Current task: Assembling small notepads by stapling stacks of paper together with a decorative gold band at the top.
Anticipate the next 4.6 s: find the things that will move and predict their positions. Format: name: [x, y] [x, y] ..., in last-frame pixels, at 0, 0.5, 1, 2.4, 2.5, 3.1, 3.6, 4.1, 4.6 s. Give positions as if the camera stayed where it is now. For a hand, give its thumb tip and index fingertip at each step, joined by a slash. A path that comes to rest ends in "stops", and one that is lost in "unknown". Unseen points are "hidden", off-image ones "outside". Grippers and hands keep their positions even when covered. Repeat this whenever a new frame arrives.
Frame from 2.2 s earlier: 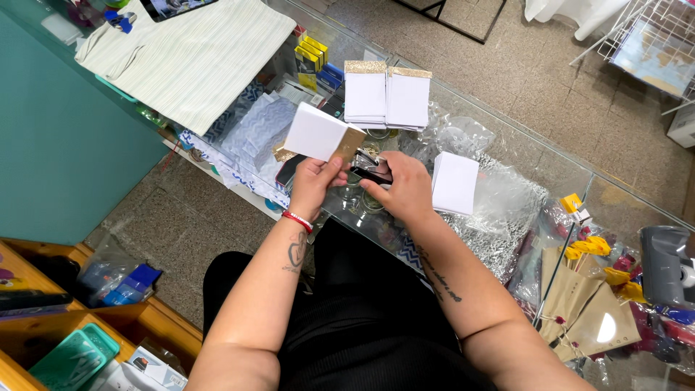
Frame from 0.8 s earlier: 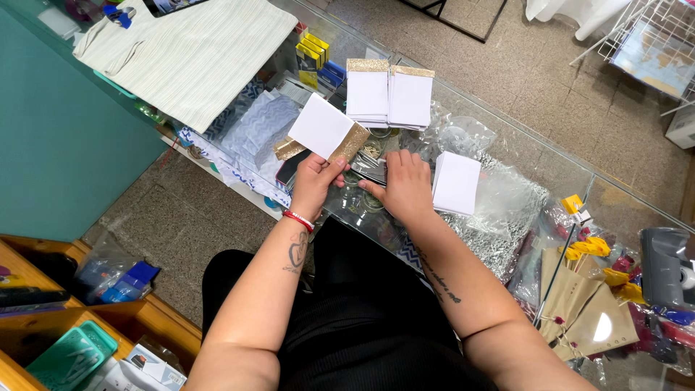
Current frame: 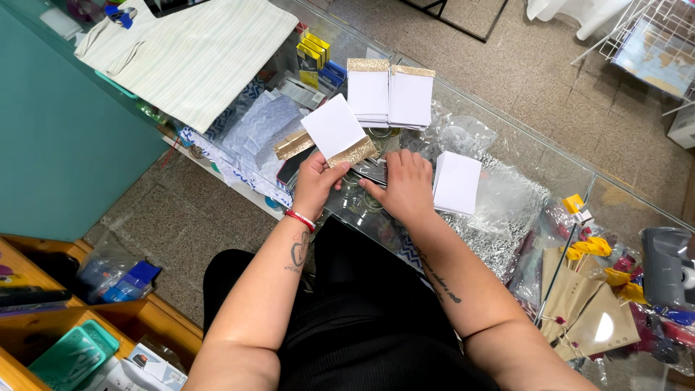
white notepad with gold band: [338, 130] [349, 136] [363, 145] [361, 172] [364, 148] [410, 91] [416, 92] stops
black and silver stapler: [376, 172] [378, 174] [398, 169] stops
left hand: [349, 163]/[343, 163] [357, 166]/[350, 155] [359, 172]/[351, 164] [334, 149]/[343, 142] [323, 145]/[330, 134] [346, 161]/[351, 154] [367, 182]/[373, 178] [379, 189]/[385, 181] [377, 190]/[384, 181]
right hand: [364, 186]/[387, 163] [361, 183]/[385, 148] [382, 160]/[401, 123] [382, 173]/[369, 170] [388, 154]/[375, 142] [414, 113]/[421, 98] [457, 159]/[458, 140] [461, 185]/[462, 158] [462, 184]/[466, 158]

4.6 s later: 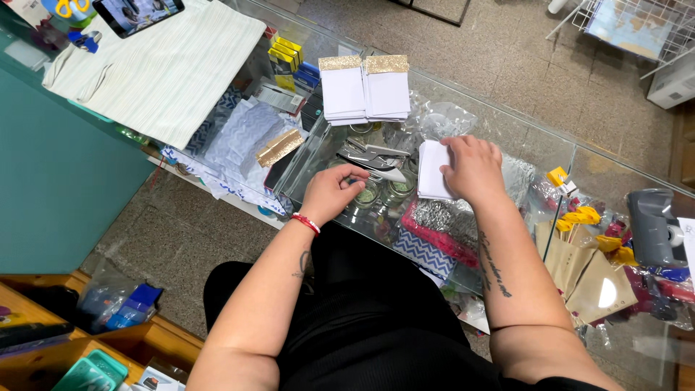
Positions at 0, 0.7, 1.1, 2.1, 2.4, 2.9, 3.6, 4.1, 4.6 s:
small bunch of white paper sheets: [435, 169] [435, 169] [435, 169] [439, 170] [441, 170] [435, 169] [341, 171] [332, 174] [332, 174]
left hand: [360, 186]/[366, 177] [358, 185]/[365, 178] [357, 185]/[365, 178] [357, 184]/[364, 179] [357, 185]/[364, 179] [356, 185]/[363, 180] [339, 179]/[339, 170] [331, 180]/[333, 171] [282, 158]/[290, 150]
right hand: [444, 171]/[444, 145] [441, 168]/[446, 150] [443, 169]/[446, 147] [442, 170]/[445, 147] [443, 170]/[445, 143] [448, 155]/[448, 145] [357, 171]/[350, 151] [347, 177]/[339, 170] [351, 173]/[346, 170]

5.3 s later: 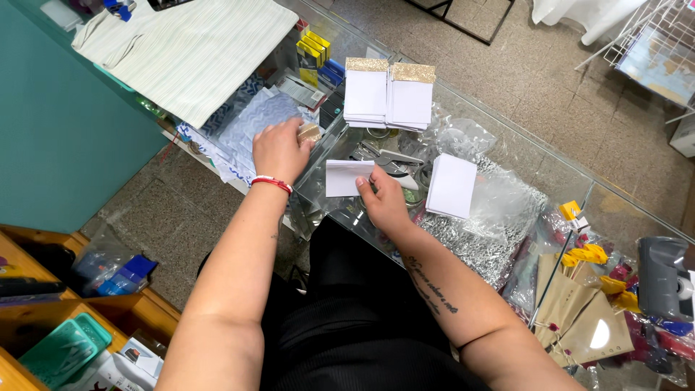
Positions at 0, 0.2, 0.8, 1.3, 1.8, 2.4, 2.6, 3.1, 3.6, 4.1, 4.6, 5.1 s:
black and silver stapler: [391, 163] [391, 163] [391, 163] [391, 163] [391, 163] [391, 163] [391, 163] [391, 163] [391, 163] [377, 163] [375, 163] [361, 160]
small bunch of white paper sheets: [350, 178] [350, 179] [349, 177] [348, 178] [347, 179] [349, 178] [348, 179] [350, 182] [351, 186] [332, 153] [331, 136] [298, 108]
gold glitter band: [308, 134] [310, 134] [312, 128] [312, 133] [312, 132] [334, 137] [343, 144] [351, 153] [347, 160] [305, 152] [317, 156] [323, 138]
left hand: [309, 142]/[302, 126] [307, 141]/[302, 131] [310, 133]/[307, 121] [308, 141]/[308, 129] [304, 126]/[305, 120] [331, 134]/[334, 123] [337, 144]/[341, 133] [343, 152]/[350, 144] [347, 166]/[349, 158] [308, 146]/[309, 127] [314, 147]/[309, 130] [309, 138]/[301, 131]
right hand: [360, 180]/[355, 175] [359, 180]/[354, 175] [359, 179]/[354, 174] [359, 179]/[353, 174] [359, 178]/[354, 172] [360, 179]/[354, 166] [359, 180]/[352, 166] [359, 182]/[353, 166] [360, 182]/[355, 169] [368, 168]/[378, 146] [374, 176]/[393, 147] [357, 177]/[376, 151]

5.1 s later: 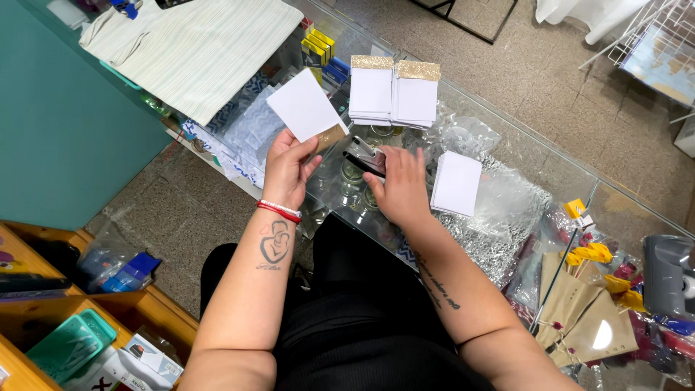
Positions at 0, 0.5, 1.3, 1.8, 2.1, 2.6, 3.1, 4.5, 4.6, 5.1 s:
black and silver stapler: [368, 159] [373, 164] [380, 168] [388, 173] [389, 173] [389, 172] [376, 170] [368, 177] [368, 177] [375, 177]
small bunch of white paper sheets: [305, 106] [326, 106] [357, 119] [365, 129] [365, 129] [365, 126] [319, 108] [362, 145] [363, 144] [339, 163]
gold glitter band: [329, 137] [351, 135] [378, 148] [384, 154] [386, 154] [383, 155] [339, 135] [339, 146] [338, 141] [326, 136]
left hand: [316, 137]/[308, 129] [341, 139]/[329, 129] [366, 149]/[352, 139] [376, 153]/[362, 140] [379, 157]/[364, 145] [380, 162]/[370, 157] [334, 143]/[330, 141] [343, 156]/[337, 152] [340, 151]/[336, 150] [329, 136]/[328, 136]
right hand: [363, 175]/[382, 150] [368, 185]/[379, 155] [365, 181]/[382, 156] [376, 180]/[392, 181] [379, 176]/[392, 184] [375, 175]/[389, 183] [370, 183]/[382, 166] [356, 195]/[378, 169] [357, 194]/[380, 168] [359, 192]/[382, 160]

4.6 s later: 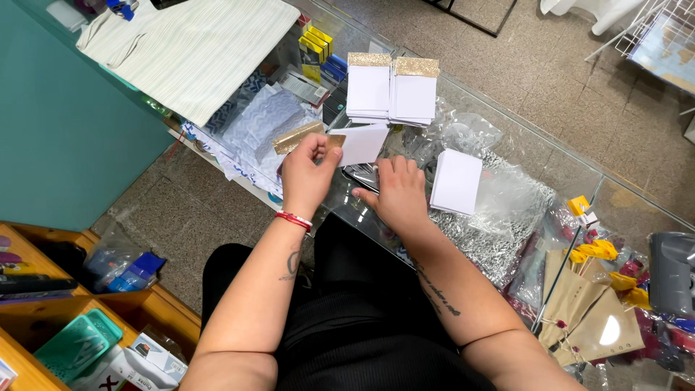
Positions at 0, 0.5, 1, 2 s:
small bunch of white paper sheets: [359, 144] [337, 163] [336, 161] [362, 86]
gold glitter band: [335, 141] [322, 137] [321, 135] [365, 61]
left hand: [336, 152]/[333, 150] [326, 136]/[325, 137] [329, 133]/[324, 137] [344, 156]/[353, 164]
right hand: [355, 194]/[378, 167] [357, 192]/[380, 160] [369, 183]/[366, 159] [381, 101]/[375, 90]

